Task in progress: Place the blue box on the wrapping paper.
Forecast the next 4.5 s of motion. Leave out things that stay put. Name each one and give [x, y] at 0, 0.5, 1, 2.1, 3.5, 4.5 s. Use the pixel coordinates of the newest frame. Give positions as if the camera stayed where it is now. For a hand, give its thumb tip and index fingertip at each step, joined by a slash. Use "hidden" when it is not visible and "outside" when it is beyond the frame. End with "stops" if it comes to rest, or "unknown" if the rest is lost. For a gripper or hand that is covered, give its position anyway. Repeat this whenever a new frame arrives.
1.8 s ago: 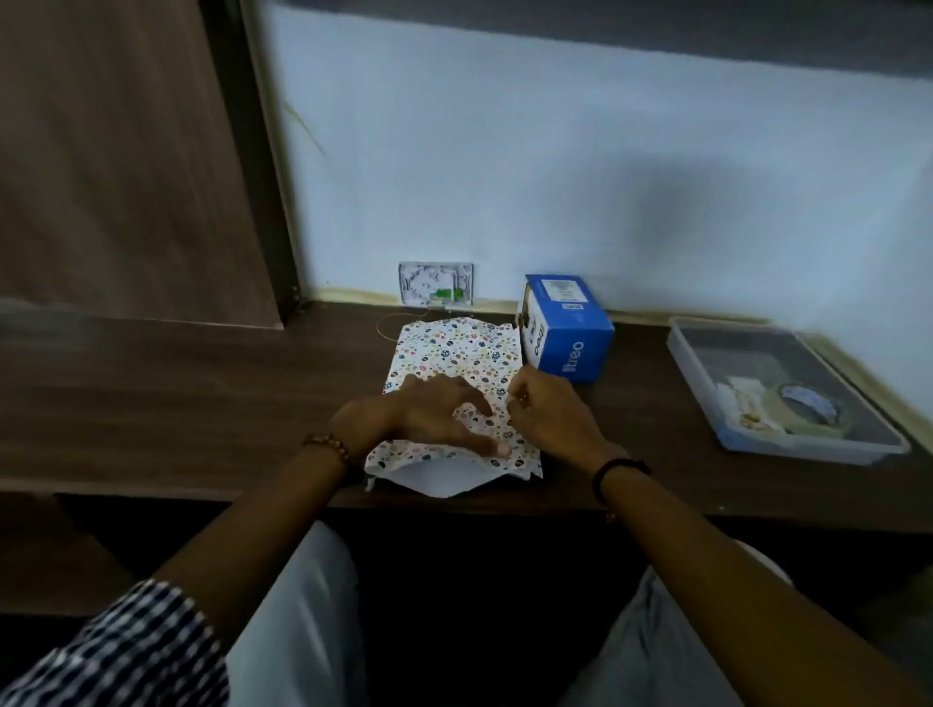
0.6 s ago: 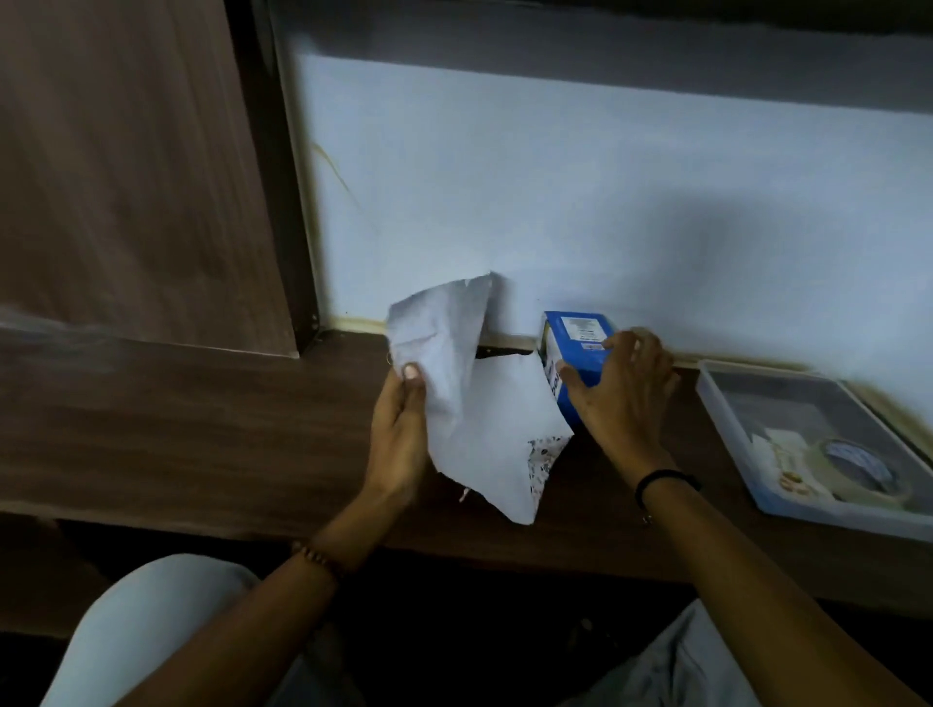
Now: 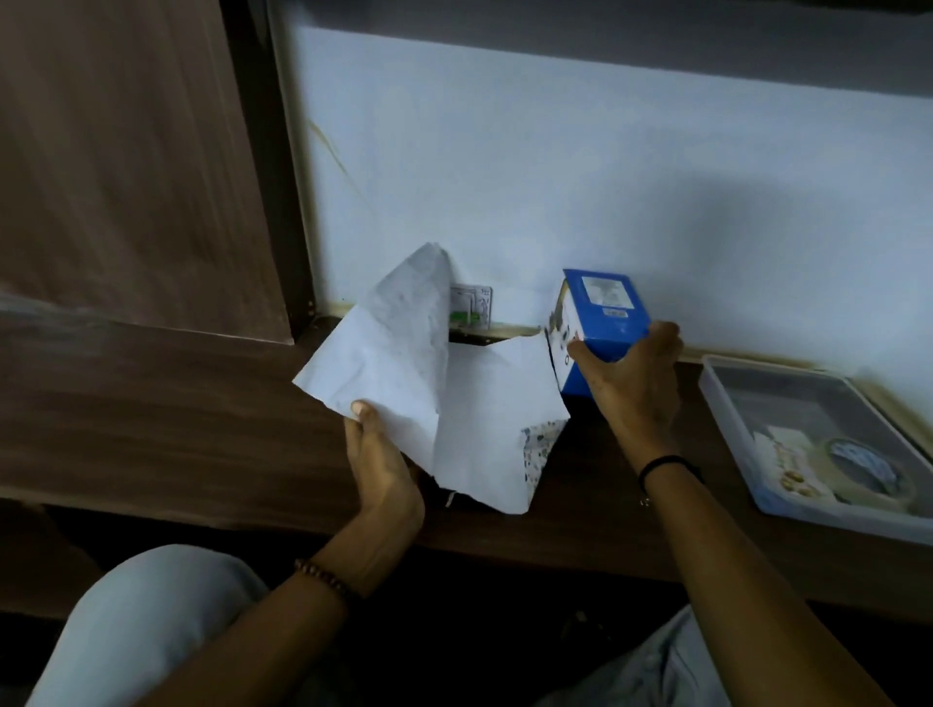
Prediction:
blue box: [596, 324] [534, 312] [511, 374] [512, 376] [513, 378] [521, 376]
patterned wrapping paper: [440, 388] [462, 408] [447, 420] [478, 436] [473, 430] [474, 421]
left hand: [360, 403]/[364, 388] [425, 447]/[438, 439] [371, 398]/[321, 398] [429, 416]/[393, 383] [408, 383]/[383, 346] [421, 374]/[398, 330]
right hand: [570, 342]/[644, 328] [520, 329]/[588, 315] [494, 400]/[559, 368] [491, 401]/[559, 372] [480, 404]/[544, 357] [485, 404]/[549, 355]

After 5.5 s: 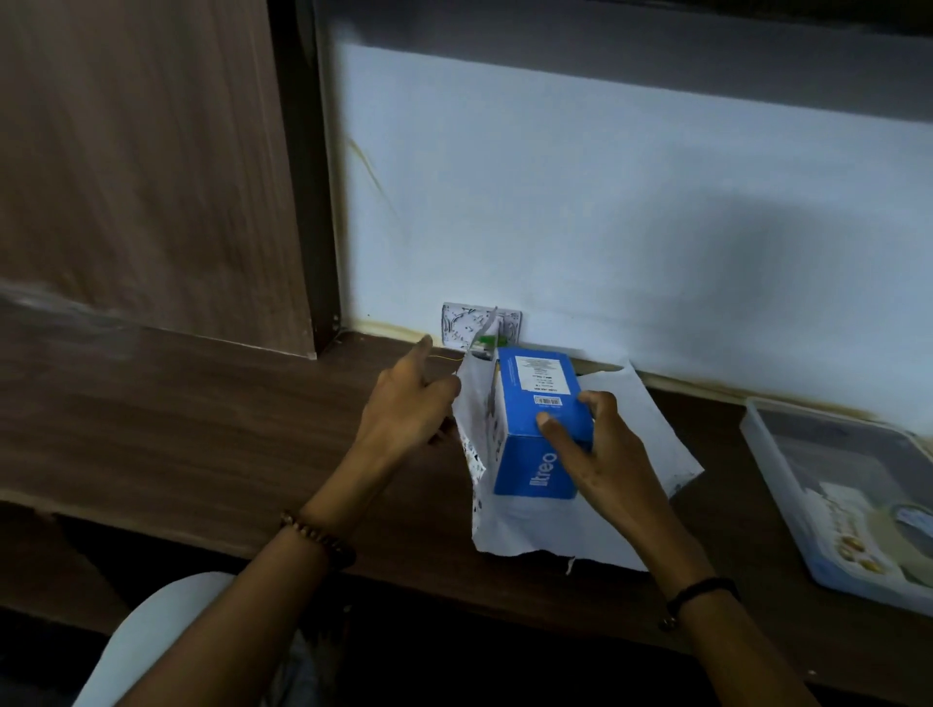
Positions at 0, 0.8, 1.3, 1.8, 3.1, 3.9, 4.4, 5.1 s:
blue box: [535, 420] [522, 423] [534, 424] [546, 424] [583, 439] hidden hidden hidden
patterned wrapping paper: [542, 510] [540, 509] [539, 509] [522, 474] [611, 488] [609, 469] stops
right hand: [542, 416]/[569, 395] [557, 401]/[558, 385] [556, 401]/[560, 378] [553, 402]/[556, 381] [659, 418]/[674, 450] [657, 374]/[628, 395] [639, 407]/[636, 384] [614, 403]/[611, 368]

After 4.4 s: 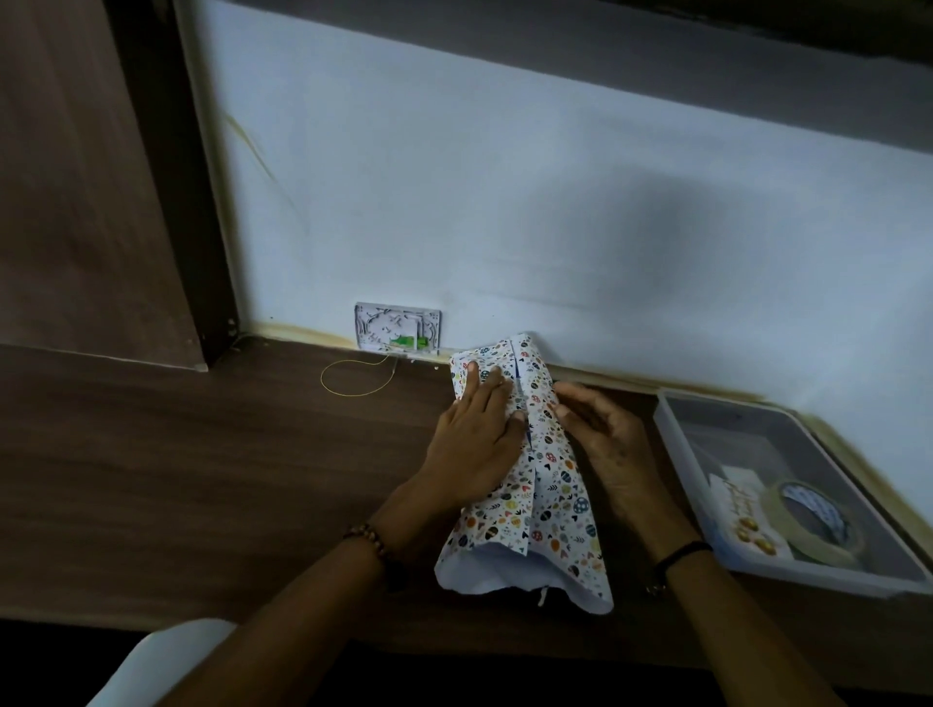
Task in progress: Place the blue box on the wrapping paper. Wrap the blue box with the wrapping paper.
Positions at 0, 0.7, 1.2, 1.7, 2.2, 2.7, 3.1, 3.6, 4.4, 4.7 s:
roll of clear tape: [812, 522] [812, 522] [812, 522] [812, 522] [812, 522] [754, 463] [711, 419] [601, 400] [614, 461] [620, 457]
left hand: [521, 411]/[512, 372] [508, 414]/[498, 353] [520, 408]/[529, 366] [534, 418]/[545, 390] [530, 410]/[545, 387] [521, 408]/[548, 390] [536, 416]/[548, 387] [538, 425]/[569, 406] [556, 412]/[565, 401] [554, 412]/[563, 400]
right hand: [556, 411]/[552, 386] [530, 408]/[529, 370] [533, 405]/[536, 364] [559, 407]/[569, 378] [713, 477]/[760, 485] [753, 512]/[764, 525] [712, 423]/[713, 423] [610, 361]/[605, 369] [617, 427]/[614, 425] [638, 430]/[639, 428]

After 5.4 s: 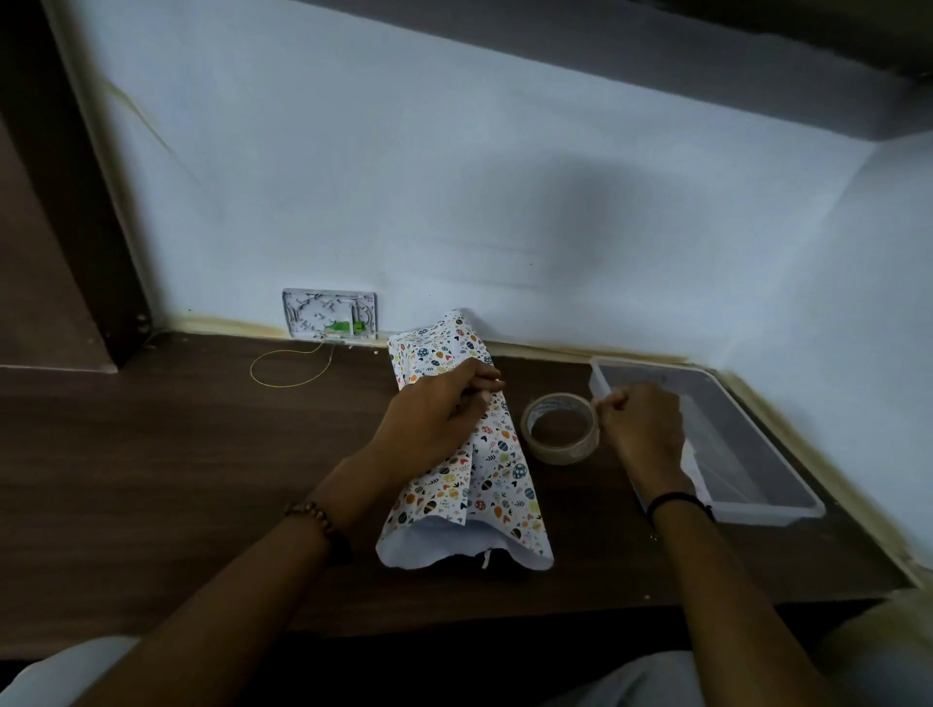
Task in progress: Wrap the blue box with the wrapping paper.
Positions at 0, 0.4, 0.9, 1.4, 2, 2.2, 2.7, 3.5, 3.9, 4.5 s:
roll of clear tape: [560, 429] [550, 436] [541, 434] [538, 444] stops
small piece of clear tape: hidden hidden hidden [583, 405] [519, 354] [472, 365] [461, 374] hidden hidden hidden
left hand: [486, 391]/[498, 371] [488, 401]/[496, 361] [490, 400]/[496, 359] [490, 399]/[496, 356] [496, 405]/[460, 319] [495, 405]/[449, 310] [494, 408]/[442, 304] [488, 407]/[457, 339] [494, 403]/[438, 308] [438, 353]/[440, 330]
right hand: [602, 399]/[600, 412] [596, 406]/[599, 408] [584, 407]/[584, 423] [590, 392]/[590, 401] [526, 349]/[525, 352] [478, 358]/[483, 359] [459, 381]/[469, 378] [450, 380]/[479, 364] [464, 379]/[492, 368] [498, 368]/[500, 381]

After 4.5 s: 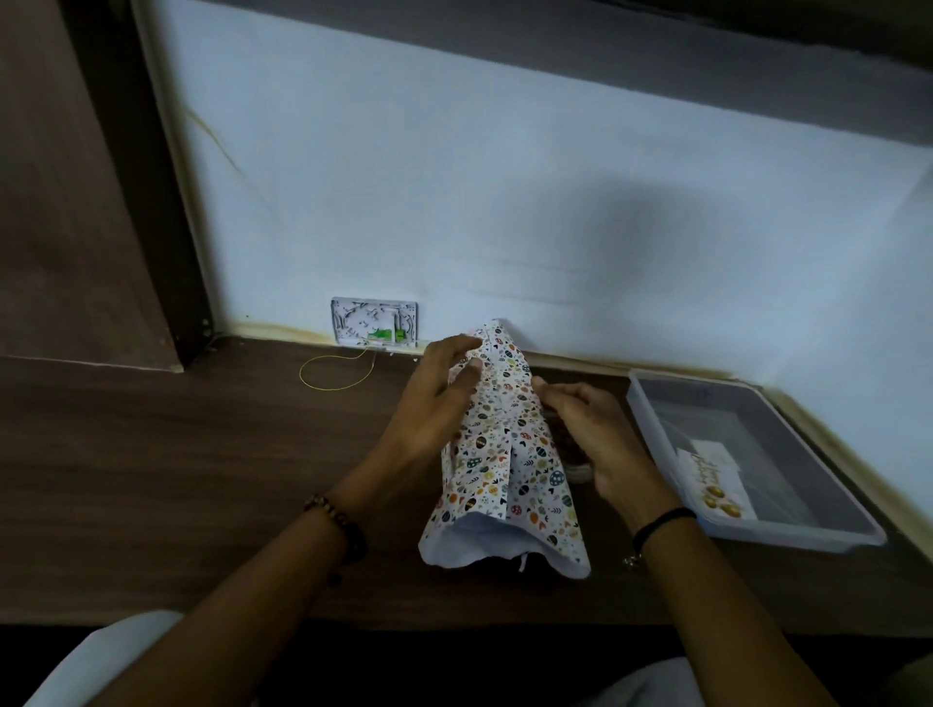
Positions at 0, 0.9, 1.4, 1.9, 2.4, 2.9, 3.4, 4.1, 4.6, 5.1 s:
blue box: hidden [449, 513] [433, 523] [443, 562] stops
patterned wrapping paper: [500, 449] [474, 442] [467, 431] [469, 448] [462, 451] [465, 454] [464, 452] stops
left hand: [479, 360]/[481, 338] [448, 413]/[452, 415] [418, 500]/[410, 423] [409, 468]/[396, 472] [384, 499]/[389, 480] [399, 518]/[399, 465] [432, 435]/[436, 395] [443, 444]/[450, 408] [464, 450]/[474, 421] [471, 457]/[475, 428]
right hand: [536, 377]/[537, 390] [515, 418]/[517, 428] [443, 526]/[503, 420] [438, 401]/[425, 386] [455, 406]/[427, 387] [444, 410]/[428, 393] [428, 450]/[430, 392] [489, 442]/[486, 419] [476, 465]/[485, 427] [474, 477]/[485, 429]

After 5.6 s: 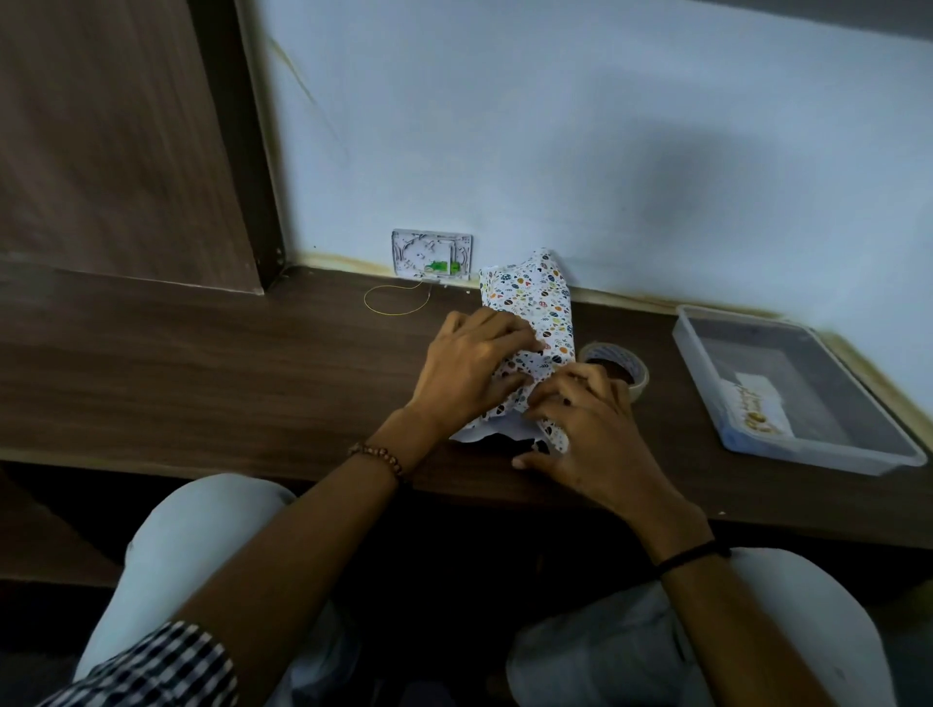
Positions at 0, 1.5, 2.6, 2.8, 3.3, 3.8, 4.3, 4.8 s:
left hand: [526, 376]/[537, 344] [519, 385]/[551, 336] [506, 401]/[544, 389] [506, 403]/[547, 390] [504, 393]/[550, 388] [504, 394]/[549, 388] [507, 396]/[551, 386] [515, 379]/[541, 346]
right hand: [510, 462]/[526, 415] [524, 409]/[554, 382] [558, 412]/[558, 404] [568, 395]/[587, 394] [565, 413]/[573, 410] [564, 433]/[571, 440] [563, 460]/[582, 453] [550, 391]/[578, 378]

